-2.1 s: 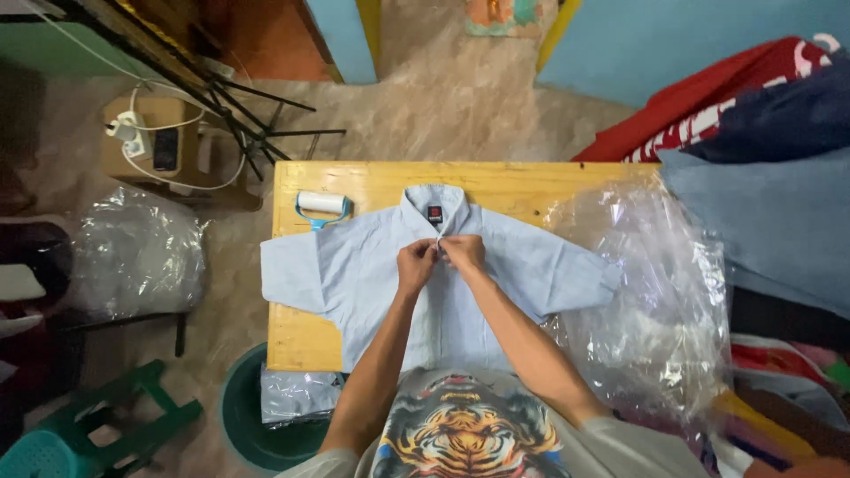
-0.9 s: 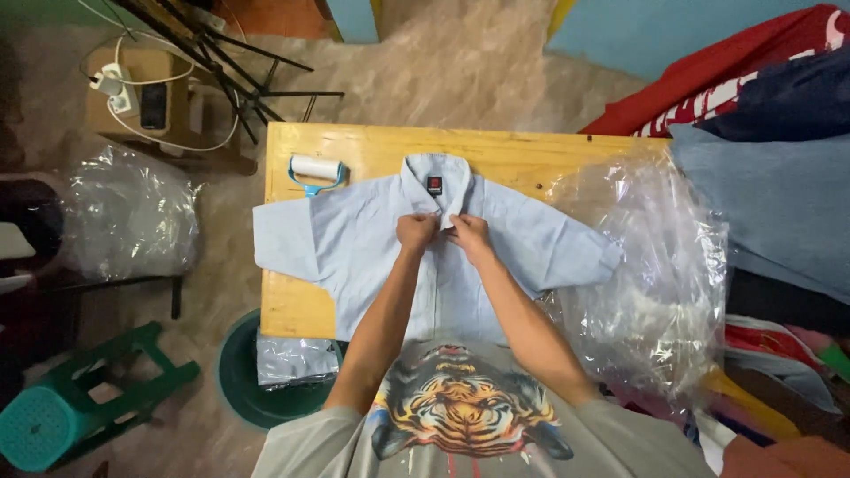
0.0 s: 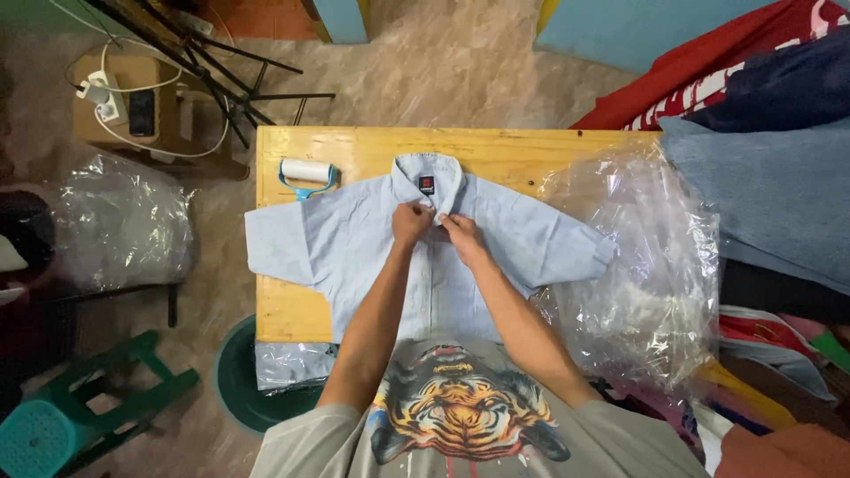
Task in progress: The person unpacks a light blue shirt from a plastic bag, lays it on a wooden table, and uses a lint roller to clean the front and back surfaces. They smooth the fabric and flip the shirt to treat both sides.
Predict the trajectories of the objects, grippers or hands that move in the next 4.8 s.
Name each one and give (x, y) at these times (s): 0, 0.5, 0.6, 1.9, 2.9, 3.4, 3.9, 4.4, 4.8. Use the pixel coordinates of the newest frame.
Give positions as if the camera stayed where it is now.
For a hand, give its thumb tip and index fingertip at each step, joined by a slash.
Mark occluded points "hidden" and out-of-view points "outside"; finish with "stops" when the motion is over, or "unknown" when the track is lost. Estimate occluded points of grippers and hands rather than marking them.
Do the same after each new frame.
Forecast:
light blue short-sleeved shirt: (432, 263) (433, 265) (433, 264) (433, 265) (432, 265) (432, 266) (430, 265) (427, 254) (416, 256)
lint roller with blue handle: (307, 179) (307, 179) (307, 179) (307, 179) (307, 179) (307, 179) (307, 179) (311, 177) (254, 166)
left hand: (429, 210)/(428, 211) (431, 217)/(431, 216) (431, 218)/(433, 220) (434, 218)/(433, 218) (430, 215)/(431, 220) (432, 232)/(431, 212) (330, 217)/(297, 200) (315, 197)/(301, 195) (265, 175)/(265, 175)
right hand: (438, 214)/(437, 223) (437, 214)/(441, 217) (436, 212)/(441, 215) (437, 223)/(437, 221) (434, 221)/(435, 220) (436, 223)/(435, 221) (438, 235)/(436, 212) (415, 231)/(424, 201) (401, 188)/(402, 165)

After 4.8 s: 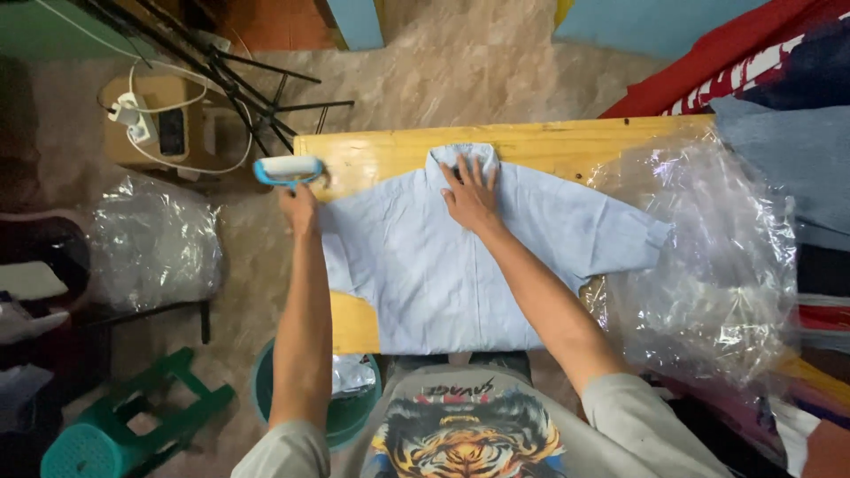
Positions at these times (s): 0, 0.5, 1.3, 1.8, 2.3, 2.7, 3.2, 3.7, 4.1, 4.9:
lint roller with blue handle: (291, 175) (394, 153) (396, 174) (403, 185) (425, 196) (428, 181) (434, 159) (451, 150) (440, 151) (425, 179)
left hand: (302, 183)/(301, 183) (412, 172)/(393, 162) (416, 188)/(411, 193) (412, 206)/(410, 209) (431, 215)/(423, 223) (428, 194)/(413, 196) (426, 174)/(418, 165) (431, 154)/(445, 140) (424, 154)/(433, 144) (409, 198)/(408, 180)
right hand: (443, 188)/(442, 164) (440, 174)/(433, 143) (433, 136)/(429, 133) (430, 162)/(427, 163) (440, 111)/(439, 106) (461, 165)/(471, 141) (473, 177)/(484, 143) (475, 176)/(479, 145) (471, 180)/(478, 144) (460, 237)/(474, 206)

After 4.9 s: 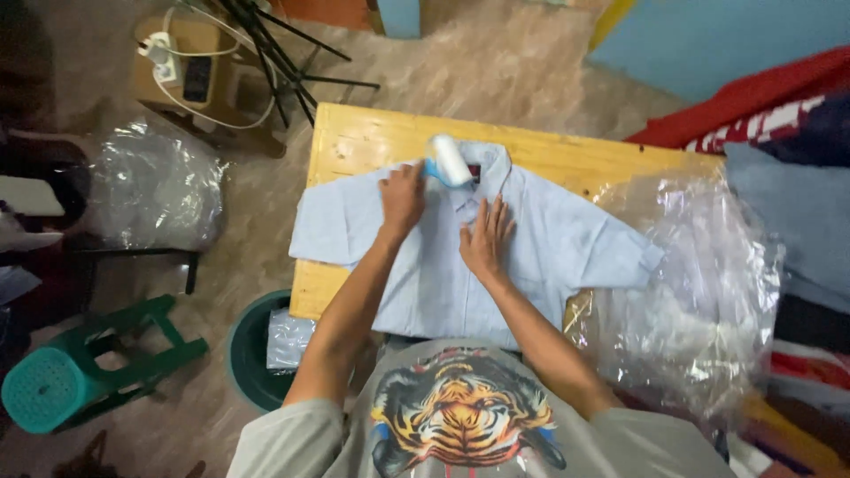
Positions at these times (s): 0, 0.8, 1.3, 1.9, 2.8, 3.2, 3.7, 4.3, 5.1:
lint roller with blue handle: (441, 165) (358, 131) (356, 133) (356, 133) (357, 135) (361, 129) (427, 209) (454, 230) (521, 253)
left hand: (422, 180)/(424, 163) (349, 155)/(335, 131) (406, 251)/(393, 221) (418, 300)/(394, 268) (337, 180)/(315, 156) (362, 147)/(341, 138) (416, 227)/(411, 214) (443, 254)/(439, 239) (500, 260)/(508, 246)
right hand: (464, 228)/(484, 199) (450, 234)/(472, 205) (474, 274)/(498, 243) (496, 314)/(517, 284) (482, 321)/(515, 265) (483, 310)/(514, 260) (600, 254)/(612, 257) (602, 264)/(621, 231) (576, 285)/(602, 255)

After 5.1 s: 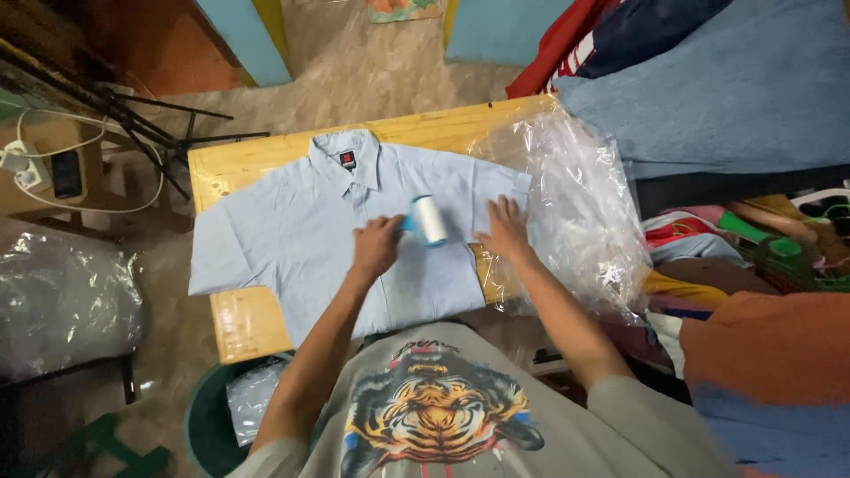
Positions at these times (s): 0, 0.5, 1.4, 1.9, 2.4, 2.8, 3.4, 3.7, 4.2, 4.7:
lint roller with blue handle: (420, 223) (399, 206) (465, 175) (429, 160) (486, 178) (409, 160) (442, 194) (389, 188) (287, 226) (204, 240)
left hand: (401, 234)/(403, 219) (384, 206)/(392, 198) (450, 179)/(459, 165) (414, 162)/(423, 152) (469, 176)/(481, 168) (392, 164)/(404, 151) (424, 195)/(436, 189) (373, 197)/(378, 184) (263, 236)/(273, 222) (186, 262)/(184, 240)
right hand: (477, 235)/(489, 201) (483, 220)/(501, 198) (482, 205)/(505, 168) (483, 212)/(517, 167) (501, 220)/(527, 167) (502, 222)/(528, 166) (503, 223)/(529, 165) (480, 216)/(487, 170) (400, 267)/(417, 206) (301, 230)/(315, 198)

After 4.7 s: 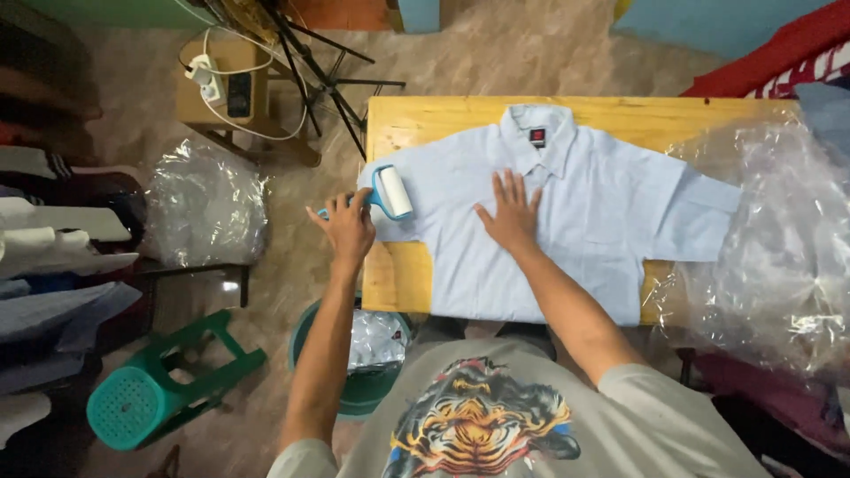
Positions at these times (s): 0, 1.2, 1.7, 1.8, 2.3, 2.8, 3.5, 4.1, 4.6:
light blue short-sleeved shirt: (535, 223) (560, 230) (553, 229) (556, 228) (551, 227) (558, 228) (555, 231) (540, 217) (542, 212)
lint roller with blue handle: (382, 195) (430, 177) (501, 147) (476, 148) (541, 127) (429, 144) (409, 215) (479, 219) (483, 222)
left hand: (365, 214)/(369, 193) (411, 189)/(419, 170) (480, 158)/(488, 141) (453, 157)/(464, 143) (517, 134)/(533, 120) (408, 151)/(420, 136) (391, 226)/(399, 209) (457, 235)/(467, 212) (475, 241)/(465, 227)
right hand: (476, 207)/(495, 176) (468, 221)/(500, 181) (529, 171)/(562, 133) (530, 170)/(564, 133) (528, 172)/(562, 138) (527, 180)/(564, 133) (482, 238)/(511, 181) (525, 198)/(534, 168) (538, 221)/(559, 185)

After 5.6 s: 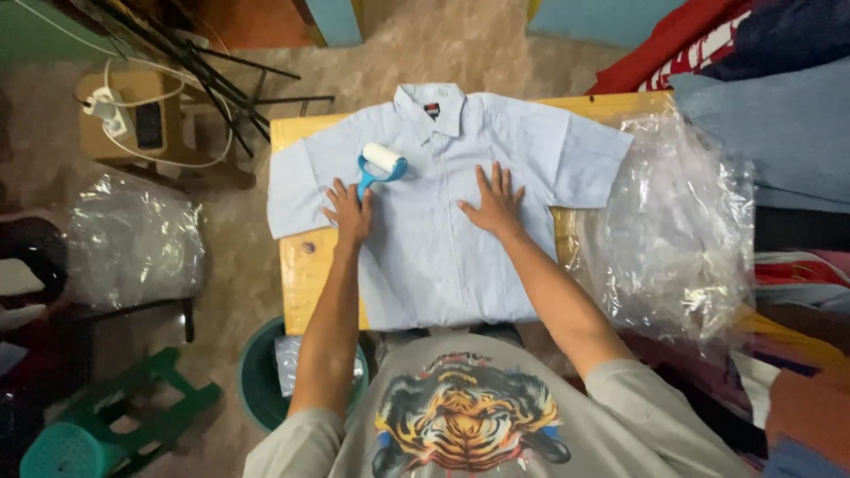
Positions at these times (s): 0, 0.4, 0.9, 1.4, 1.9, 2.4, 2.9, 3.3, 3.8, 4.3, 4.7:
lint roller with blue handle: (377, 167) (418, 229) (424, 240) (418, 257) (398, 322) (362, 277) (421, 251) (412, 266) (498, 229) (498, 221) (453, 229)
left hand: (368, 190)/(359, 187) (418, 252)/(404, 246) (423, 267)/(413, 259) (420, 286)/(411, 263) (402, 347)/(390, 326) (346, 301)/(352, 280) (398, 274)/(409, 250) (389, 286)/(399, 265) (469, 237)/(488, 221) (467, 231)/(485, 215) (423, 240)/(440, 222)
right hand: (460, 203)/(478, 166) (489, 262)/(496, 233) (489, 276)/(498, 243) (478, 294)/(486, 260) (481, 298)/(491, 264) (496, 302)/(508, 271) (519, 299)/(539, 267) (523, 290)/(538, 260) (517, 268)/(535, 201) stops

